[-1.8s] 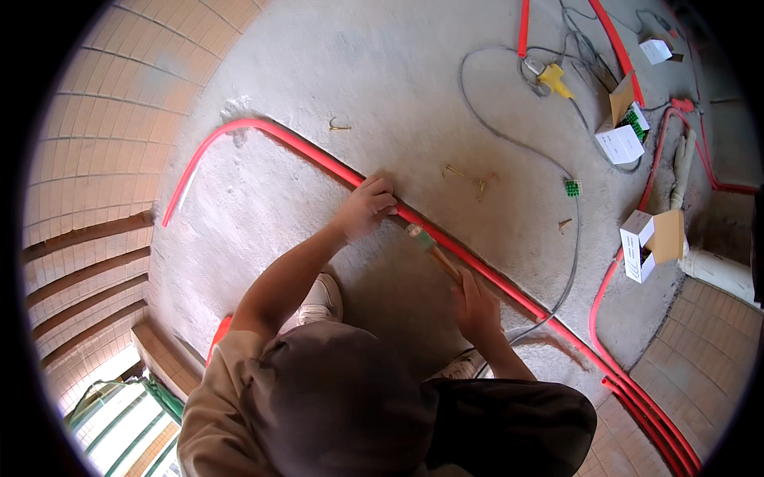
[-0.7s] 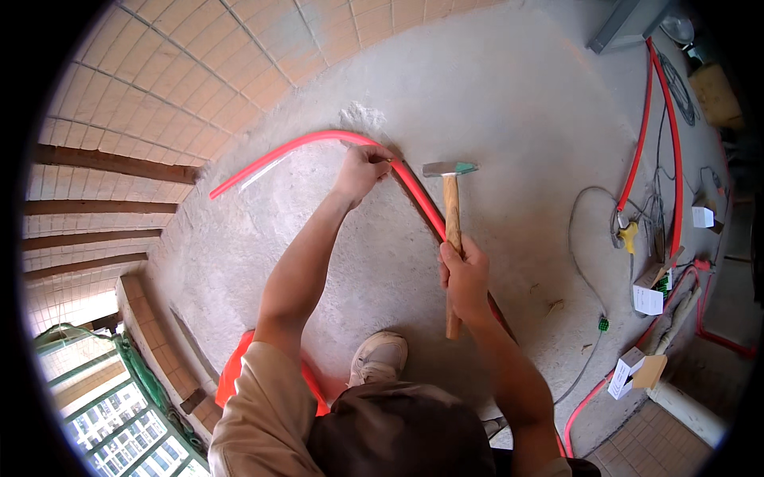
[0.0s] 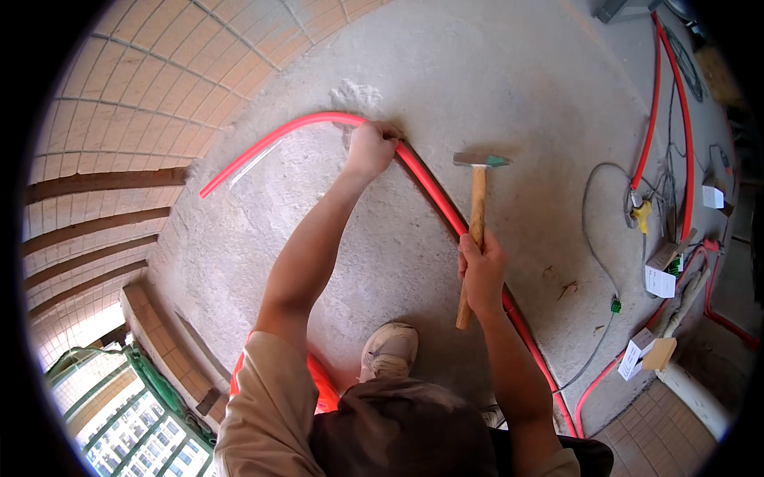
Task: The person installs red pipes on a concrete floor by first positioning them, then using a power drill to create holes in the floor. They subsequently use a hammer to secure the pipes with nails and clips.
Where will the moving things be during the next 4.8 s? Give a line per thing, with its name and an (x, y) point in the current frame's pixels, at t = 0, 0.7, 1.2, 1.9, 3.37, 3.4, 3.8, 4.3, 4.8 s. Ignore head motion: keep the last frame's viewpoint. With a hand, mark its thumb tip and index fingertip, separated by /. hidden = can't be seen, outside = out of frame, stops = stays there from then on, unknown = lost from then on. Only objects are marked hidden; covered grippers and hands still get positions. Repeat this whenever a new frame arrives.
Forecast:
wooden-handled hammer: (477, 217) (430, 160) (442, 157) (455, 177) (440, 164) (436, 168) (430, 162) (436, 163) (514, 187)
long bent red pipe: (516, 317) (516, 317) (516, 317) (442, 204) (431, 189) (426, 183) (424, 184) (431, 186) (480, 271)
left hand: (391, 142)/(396, 137) (399, 139)/(395, 141) (393, 140)/(389, 134) (368, 126)/(357, 110) (315, 110)/(300, 102) (305, 116)/(292, 109) (291, 127)/(282, 119) (257, 146)/(248, 139) (251, 159)/(238, 151)
right hand: (465, 236)/(464, 244) (443, 200)/(449, 164) (443, 203)/(455, 165) (447, 215)/(461, 180) (439, 204)/(450, 166) (435, 205)/(443, 167) (438, 207)/(445, 169) (441, 203)/(449, 167) (513, 223)/(528, 197)

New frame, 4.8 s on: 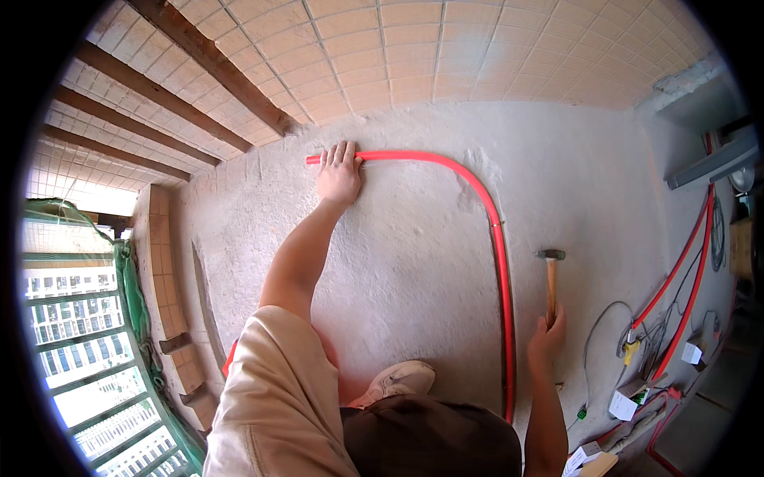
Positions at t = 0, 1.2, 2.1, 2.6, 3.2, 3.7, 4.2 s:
wooden-handled hammer: (552, 292) (439, 356) (490, 384) (499, 396) (499, 416) (499, 452) (499, 452)
long bent red pipe: (509, 346) (503, 370) (492, 375) stops
gray power cable: (570, 429) (570, 429) (570, 429) (553, 438) (555, 456) (575, 447) outside
left hand: (358, 159)/(349, 143) (347, 133)/(337, 116) (473, 397)/(477, 397) (482, 399)/(484, 395) (486, 416)/(488, 412) (521, 382)/(533, 380) (558, 273)/(555, 259)
right hand: (543, 319)/(561, 304) outside outside (459, 476)/outside (471, 469)/(478, 460) (524, 465)/(522, 462) (628, 343)/(632, 343)

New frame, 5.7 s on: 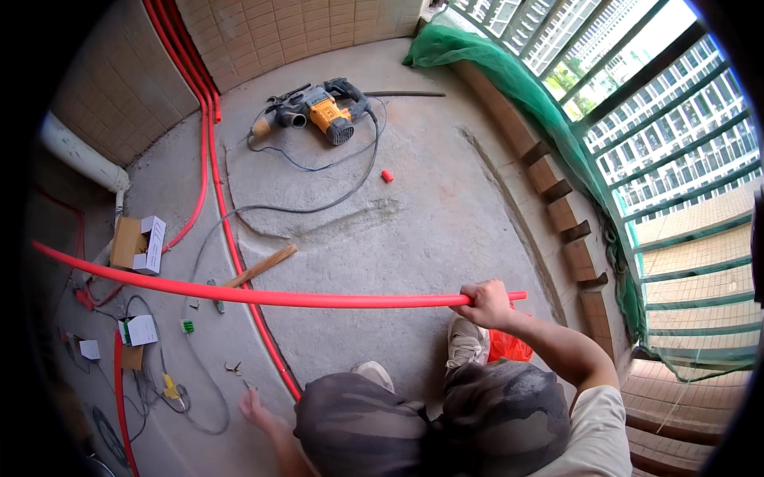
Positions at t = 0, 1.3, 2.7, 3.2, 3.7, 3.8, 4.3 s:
straight red pipe: (281, 298) (324, 208) (310, 321) (316, 314) (310, 316) (307, 314) (284, 322)
red plastic bag: (510, 346) (522, 337) hidden hidden hidden hidden hidden
left hand: (254, 392)/(246, 388) (209, 368)/(204, 377) (289, 349)/(264, 348) (296, 328)/(283, 327) (320, 320)/(313, 312) (315, 321)/(309, 312) (292, 356)/(286, 350)
right hand: (453, 305)/(466, 303) (540, 330)/(544, 315) (506, 202)/(502, 212) (510, 195)/(508, 204) (478, 214)/(474, 222) (474, 217)/(470, 225) (466, 236)/(467, 250)

